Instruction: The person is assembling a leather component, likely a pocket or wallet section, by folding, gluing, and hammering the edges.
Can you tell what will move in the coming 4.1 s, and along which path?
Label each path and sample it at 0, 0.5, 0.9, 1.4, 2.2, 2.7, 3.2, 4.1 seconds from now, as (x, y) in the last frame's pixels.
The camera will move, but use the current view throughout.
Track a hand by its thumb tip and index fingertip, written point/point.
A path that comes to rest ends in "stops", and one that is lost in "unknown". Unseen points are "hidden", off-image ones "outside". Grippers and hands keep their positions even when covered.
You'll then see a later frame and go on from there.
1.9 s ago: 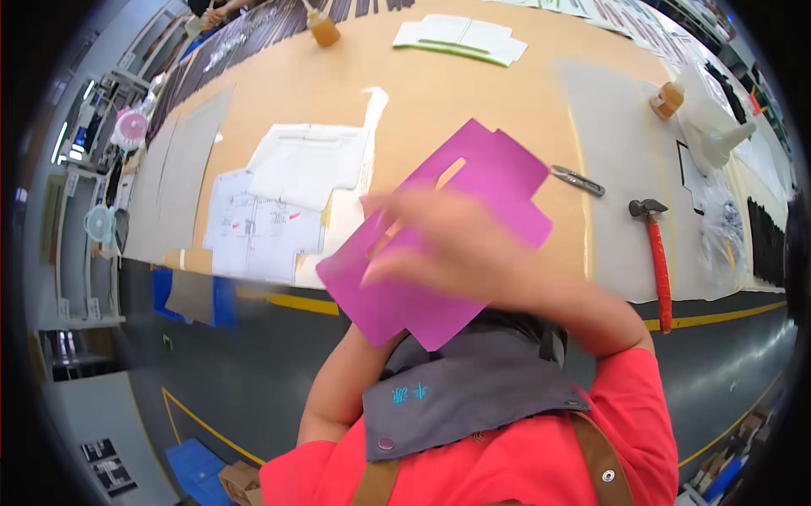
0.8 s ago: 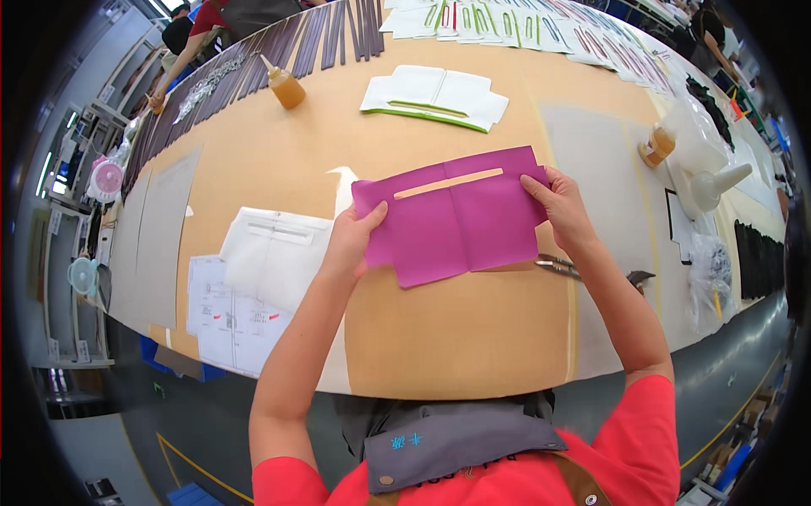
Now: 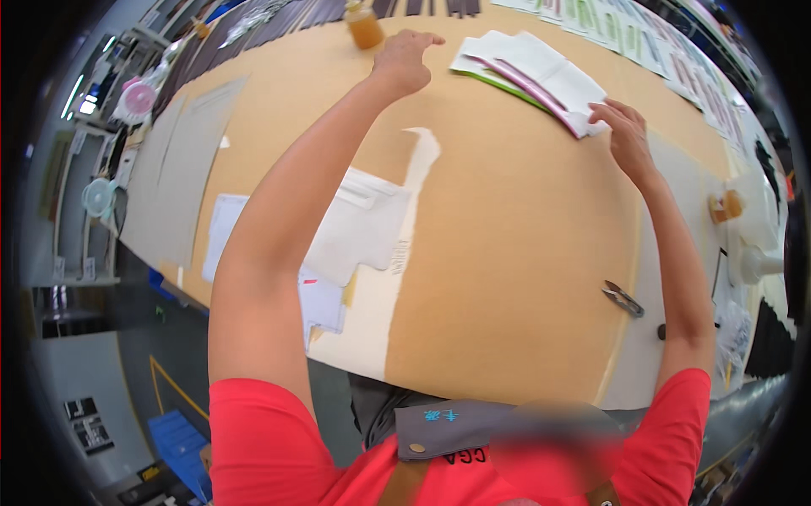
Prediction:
magenta leather panel with white backing: (359, 224) (329, 212) (462, 293) (505, 333) (509, 342) (490, 331) (489, 327) (479, 325)
left hand: (415, 67)/(432, 45) (296, 216)/(290, 195) (414, 284)/(411, 252) (478, 325)/(479, 293) (477, 331)/(472, 290) (457, 312)/(452, 271) (456, 292)/(459, 264) (469, 294)/(473, 266)
right hand: (610, 120)/(594, 110) (389, 208)/(394, 192) (535, 295)/(528, 274) (488, 273)/(489, 265) (497, 298)/(480, 273) (474, 280)/(466, 258) (495, 283)/(473, 266) (498, 277)/(487, 267)

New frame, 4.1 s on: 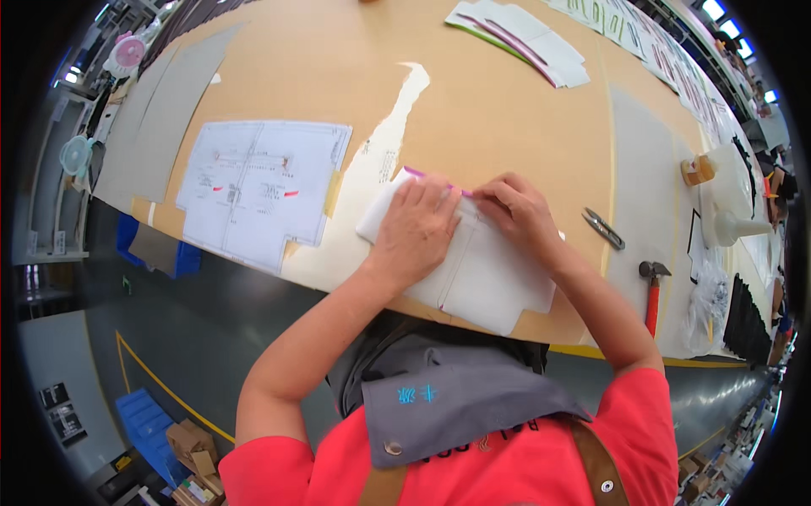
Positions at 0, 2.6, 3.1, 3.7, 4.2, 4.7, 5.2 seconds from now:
magenta leather panel with white backing: (461, 256) (440, 243) (446, 253) (487, 240) (489, 253) (486, 252) (492, 255)
metal thread snips: (604, 229) (604, 229) (604, 229) (604, 229) (604, 229) (604, 229) (608, 210)
left hand: (454, 212)/(460, 183) (498, 252)/(505, 219) (502, 259)/(514, 231) (449, 224)/(446, 218) (449, 226)/(454, 229) (439, 226)/(441, 225) (453, 227)/(452, 230)
right hand: (483, 201)/(473, 188) (529, 244)/(517, 227) (540, 255)/(525, 238) (480, 211)/(485, 209) (479, 223)/(488, 229) (601, 211)/(609, 196) (607, 216)/(611, 208)

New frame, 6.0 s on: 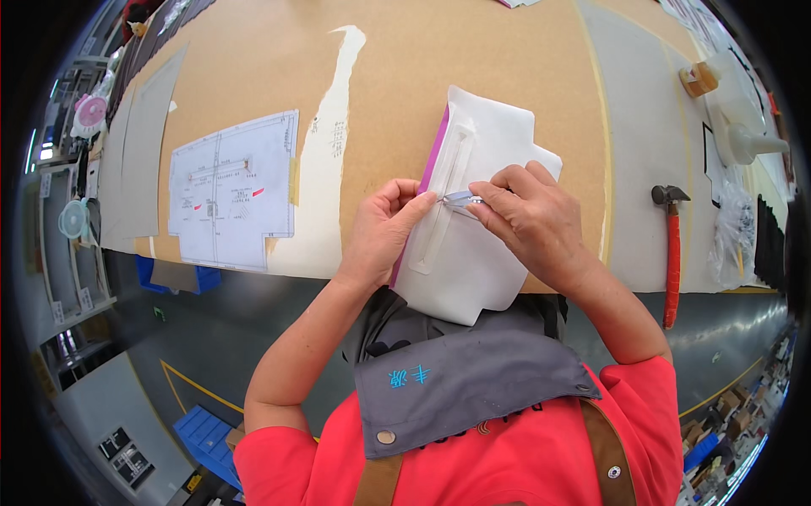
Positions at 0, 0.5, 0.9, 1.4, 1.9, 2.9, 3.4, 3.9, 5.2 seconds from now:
magenta leather panel with white backing: (473, 213) (474, 216) (476, 212) (482, 216) (494, 189) (478, 179) (476, 179) (482, 191) (470, 177)
metal thread snips: (468, 197) (463, 202) (522, 175) (511, 193) (510, 140) (456, 191) (453, 191) hidden (484, 147)
left hand: (432, 194)/(433, 192) (438, 197)/(439, 193) (439, 194)/(442, 193) (410, 169)/(425, 184) (436, 141)/(440, 151) (422, 184)/(429, 183) (421, 187)/(429, 183) (416, 187)/(417, 166) (415, 214)/(432, 208)
right hand: (477, 210)/(479, 191) (473, 216)/(480, 202) (485, 160)/(499, 205) (477, 181)/(494, 215) (472, 145)/(479, 164) (470, 193)/(463, 213) (469, 196)/(464, 210) (473, 200)/(468, 196) (448, 158)/(490, 174)

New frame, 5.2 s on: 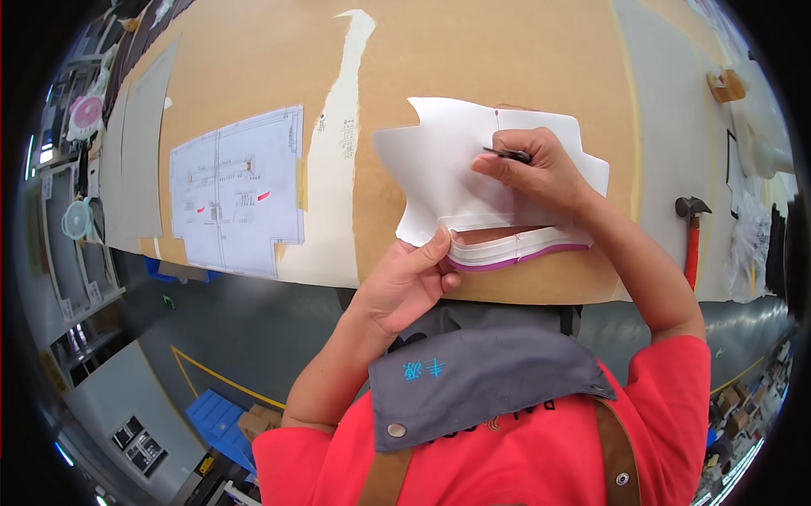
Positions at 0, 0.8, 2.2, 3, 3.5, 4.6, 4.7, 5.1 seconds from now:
magenta leather panel with white backing: (494, 185) (508, 186) (506, 195) (545, 171) (517, 206) (514, 228) stops
metal thread snips: (511, 154) (499, 252) (495, 254) (518, 213) (500, 124) (497, 194) (500, 204) (498, 201)
left hand: (434, 224)/(452, 216) (456, 240)/(466, 223) (464, 249)/(469, 227) (438, 65)/(420, 42) (419, 179)/(386, 137) (463, 209)/(462, 191) stops
right hand: (471, 164)/(515, 181) (524, 252)/(517, 275) (517, 258)/(516, 273) (507, 216)/(490, 202) (499, 162)/(510, 149) (516, 209)/(501, 191) (519, 210)/(500, 203) (517, 202)/(507, 209)

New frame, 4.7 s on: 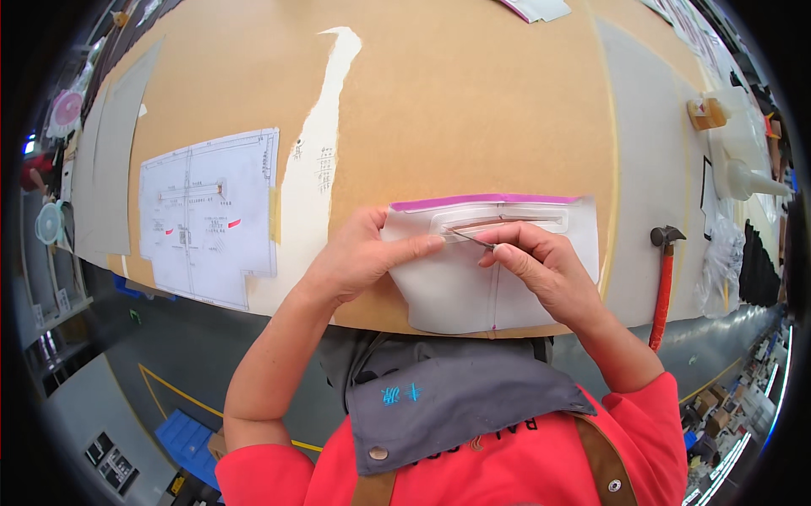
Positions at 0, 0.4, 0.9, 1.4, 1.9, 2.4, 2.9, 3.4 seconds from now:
metal thread snips: (478, 240) (476, 237) (472, 238) (471, 238) (502, 235) stops
right hand: (498, 247)/(477, 239) (495, 239)/(483, 244) (487, 239)/(476, 242) (488, 242)/(477, 245) (495, 243)/(494, 228) stops

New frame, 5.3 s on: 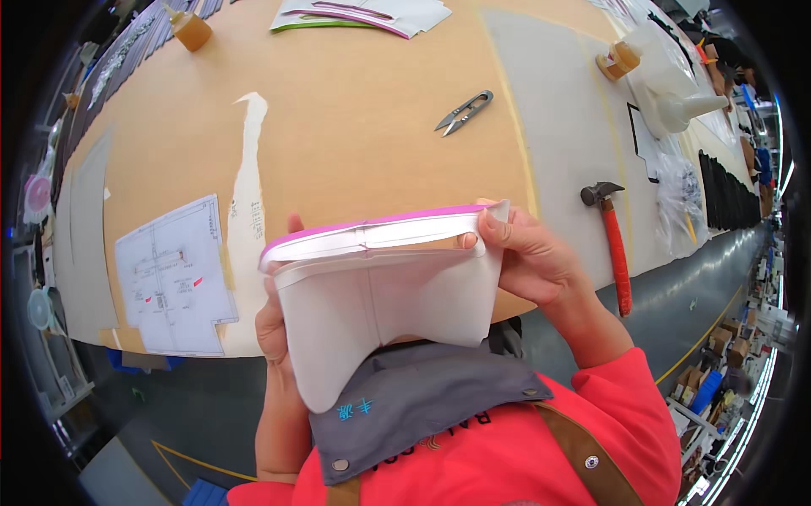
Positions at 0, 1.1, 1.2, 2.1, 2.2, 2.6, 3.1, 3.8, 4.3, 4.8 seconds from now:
magenta leather panel with white backing: (380, 292) (408, 266) (409, 266) (409, 271) (407, 271) (414, 269) stops
left hand: (263, 277)/(296, 217) (347, 250)/(335, 245) (347, 249)/(335, 246) (331, 257)/(327, 259) (330, 257)/(327, 259) (335, 253)/(330, 256) (324, 255)/(316, 252) (333, 236)/(329, 229) (430, 238)/(443, 218) (433, 244)/(445, 218)
right hand: (485, 207)/(471, 219) (488, 221)/(489, 202) (481, 228)/(480, 210) (454, 243)/(448, 231) (452, 248)/(445, 229) (389, 267)/(353, 246) (392, 270)/(352, 249) (473, 180)/(471, 161) (472, 212)/(474, 206) (471, 210)/(479, 209)

